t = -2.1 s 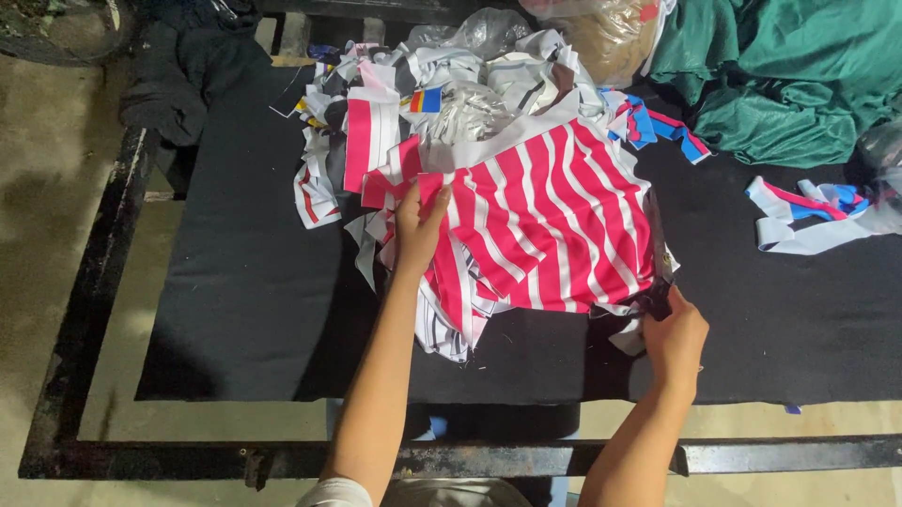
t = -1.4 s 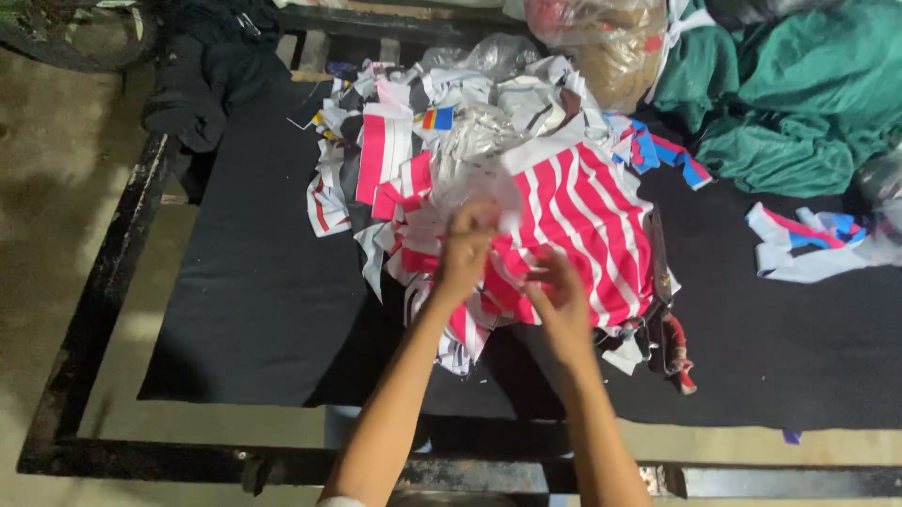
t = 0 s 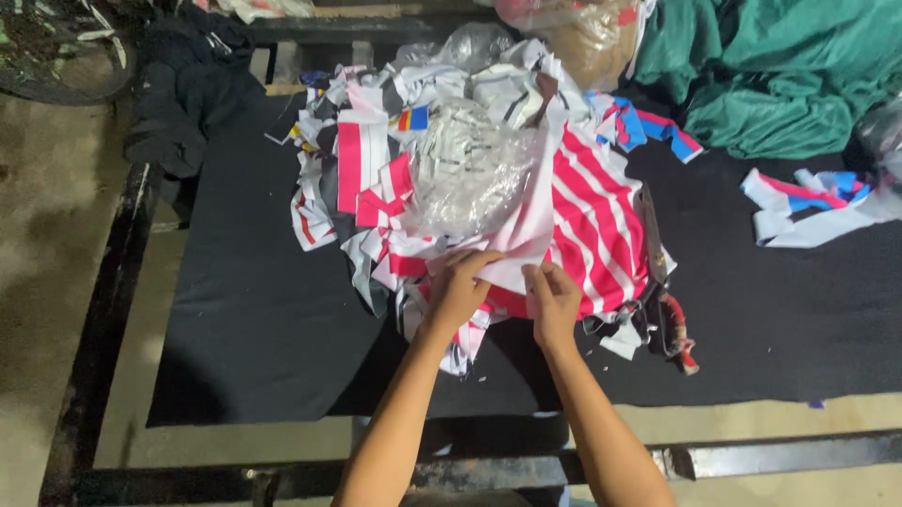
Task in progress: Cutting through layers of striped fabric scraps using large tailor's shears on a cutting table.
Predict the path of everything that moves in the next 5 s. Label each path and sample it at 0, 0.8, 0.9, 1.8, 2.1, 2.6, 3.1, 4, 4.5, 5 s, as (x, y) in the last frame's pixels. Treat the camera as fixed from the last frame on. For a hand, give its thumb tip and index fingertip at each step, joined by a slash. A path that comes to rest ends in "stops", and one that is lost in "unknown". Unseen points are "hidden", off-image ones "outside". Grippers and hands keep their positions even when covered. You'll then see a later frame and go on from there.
pink and white striped fabric piece: (564, 232) (579, 252) (570, 262) (531, 303) (505, 295) (524, 281) (521, 242) (525, 250) (528, 248) (537, 251)
large tailor's shears: (658, 279) (658, 279) (658, 279) (658, 279) (658, 279) (658, 279) (658, 279) (637, 279) (627, 260) (517, 263)
left hand: (486, 272)/(505, 258) (504, 293)/(523, 280) (503, 306)/(524, 293) (484, 271)/(494, 292) (443, 261)/(453, 280) (424, 223)/(423, 250) (435, 207)/(410, 191) (449, 227)/(431, 229) (448, 232)/(420, 235) (448, 238)/(419, 243)
right hand: (531, 264)/(530, 272) (540, 284)/(544, 239) (555, 273)/(545, 245) (550, 327)/(539, 285) (571, 300)/(558, 285) (645, 222)/(645, 216) (652, 275)/(668, 271) (638, 317)/(657, 312) (652, 305)/(664, 295) (554, 310)/(556, 294)

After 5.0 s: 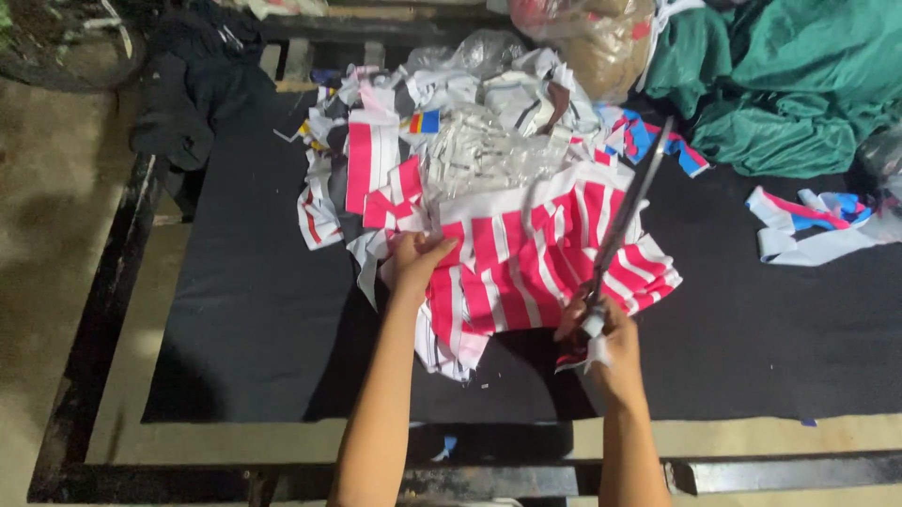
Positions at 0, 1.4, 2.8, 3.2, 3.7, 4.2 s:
pink and white striped fabric piece: (547, 256) (561, 270) stops
large tailor's shears: (606, 261) (542, 276) (505, 340) (493, 349) (490, 332) (489, 316)
left hand: (459, 240)/(428, 244) (474, 239)/(471, 240) (424, 213)/(421, 202) (417, 213)/(415, 199) (431, 218)/(421, 201) (460, 222)/(451, 225)
right hand: (567, 316)/(568, 300) (533, 319)/(527, 311) (529, 402)/(507, 408) (518, 403)/(505, 413) (509, 378)/(491, 382) (490, 368)/(484, 359)

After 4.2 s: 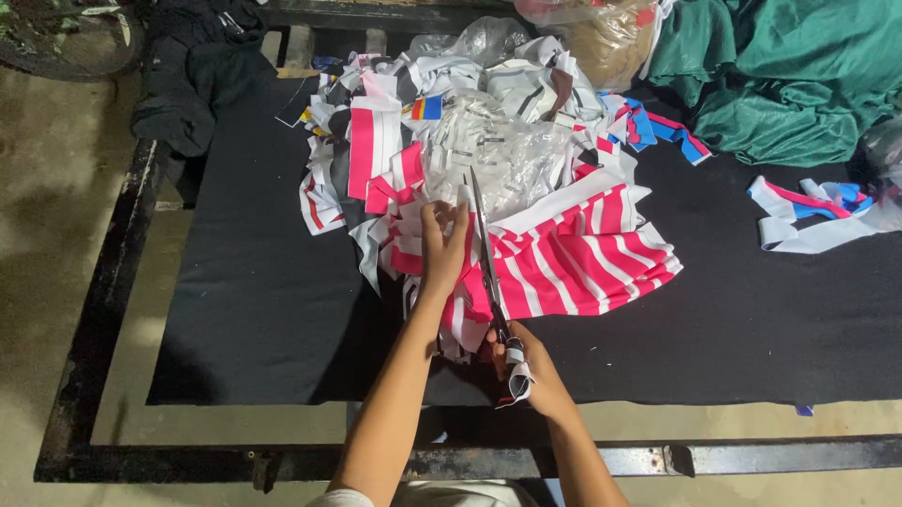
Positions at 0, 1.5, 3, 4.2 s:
left hand: (464, 207)/(454, 211) (443, 207)/(445, 223) stops
right hand: (492, 352)/(486, 343) (483, 355)/(475, 353) (480, 349)/(478, 362) (505, 363)/(482, 368)

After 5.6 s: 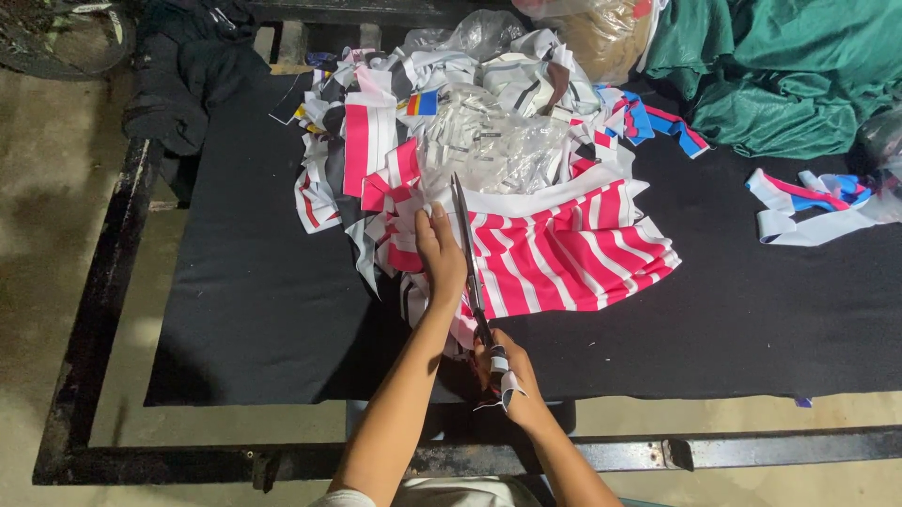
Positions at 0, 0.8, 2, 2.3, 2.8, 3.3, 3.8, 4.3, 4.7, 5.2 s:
pink and white striped fabric piece: (555, 252) (556, 258) (561, 262) (565, 262) (542, 266) (556, 248) (559, 238) (528, 273) stops
large tailor's shears: (475, 293) (483, 292) (483, 292) (505, 290) (602, 236) (589, 245) stops
narrow pink and white fabric strip: hidden hidden hidden hidden hidden hidden hidden (567, 308) (598, 305) (610, 277)
left hand: (435, 212)/(443, 221) (448, 220)/(453, 237) (451, 222)/(458, 237) (451, 221)/(458, 230) (464, 221)/(467, 212) (508, 247)/(513, 226) (524, 259)/(522, 219) (501, 282)/(507, 250) (578, 347)/(559, 302) (561, 303)/(571, 283)
right hand: (494, 355)/(484, 368) (487, 340)/(484, 356) (487, 334)/(480, 352) (496, 333)/(493, 337) (588, 276)/(606, 275) (540, 254)/(544, 230) (523, 259)/(526, 253) (670, 237)/(667, 245) (630, 239)/(633, 245) (684, 247)/(689, 270)

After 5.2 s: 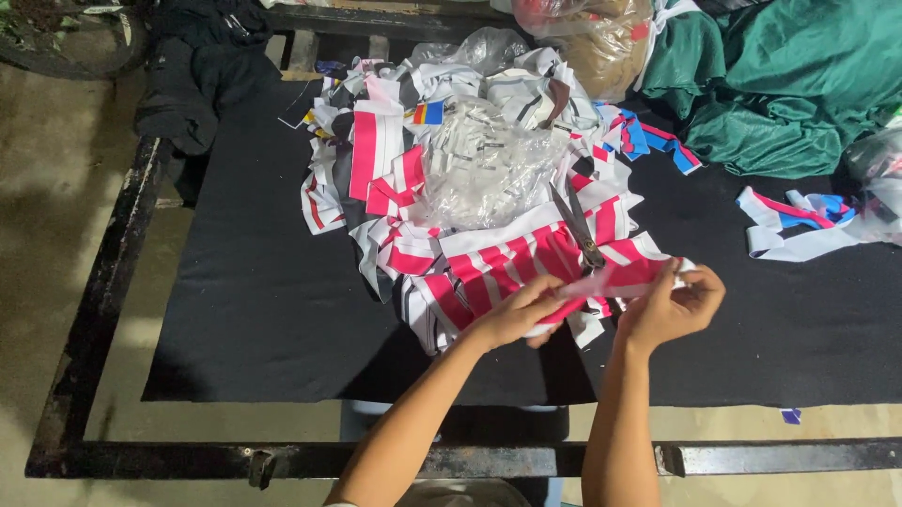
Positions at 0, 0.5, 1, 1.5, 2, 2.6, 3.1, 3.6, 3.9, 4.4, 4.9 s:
pink and white striped fabric piece: (536, 258) (536, 258) (536, 258) (536, 258) (536, 258) (536, 258) (536, 258) (550, 252) (546, 261) (556, 258) (558, 260)
narrow pink and white fabric strip: (606, 284) (606, 290) (539, 264) (536, 259) (635, 145) (595, 141) (581, 147) stops
left hand: (558, 309)/(568, 290) (544, 322)/(544, 272) (507, 269)/(511, 236) (509, 275)/(512, 238) (503, 257)/(508, 243) (493, 252)/(499, 240) (486, 272)/(482, 236) (481, 259)/(462, 232) (476, 256)/(463, 247) (478, 258)/(475, 252) (471, 249)/(464, 245)
right hand: (677, 258)/(681, 280) (717, 274)/(724, 287) (573, 253)/(595, 237) (575, 239)/(572, 243) (709, 74)/(695, 77) (614, 113)/(603, 115) (592, 197)/(612, 182) (574, 275)/(585, 259) (583, 276)/(600, 260) (575, 280)/(614, 272) (582, 303)/(613, 283)

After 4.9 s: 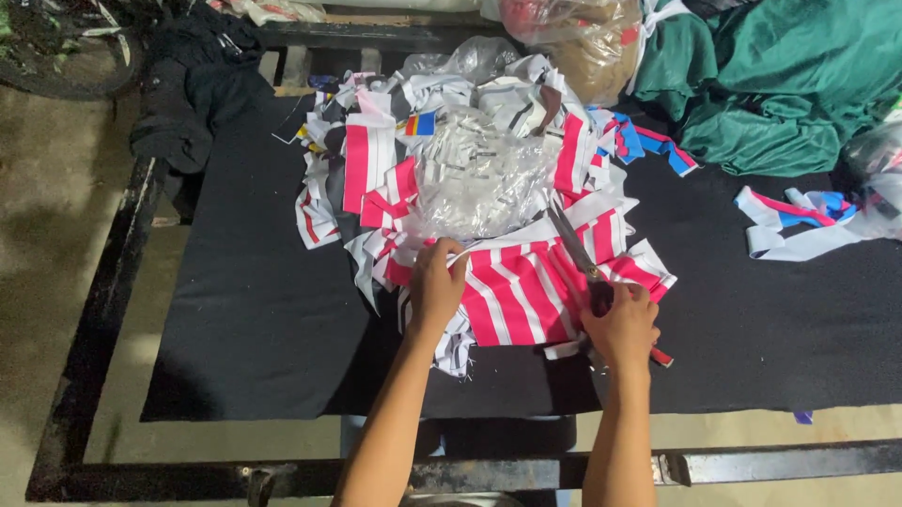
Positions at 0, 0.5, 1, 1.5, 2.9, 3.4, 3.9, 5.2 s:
pink and white striped fabric piece: (536, 284) (544, 299) (546, 303) (510, 305) (560, 286) (553, 325) (575, 322) (517, 245)
large tailor's shears: (592, 275) (610, 298) (616, 329) (682, 292) (751, 393) stops
left hand: (466, 261)/(460, 258) (460, 255)/(454, 253) (446, 242)/(442, 243) (404, 230)/(418, 231) (397, 202)/(401, 176) (411, 228)/(412, 213) (411, 263)/(428, 258) (446, 244)/(414, 218)
right hand: (581, 312)/(612, 291) (607, 340)/(626, 310) (613, 375)/(645, 344) (662, 341)/(692, 319) (843, 314)/(844, 327) (819, 337)/(797, 334) (881, 281)/(842, 261) (606, 273)/(613, 271)

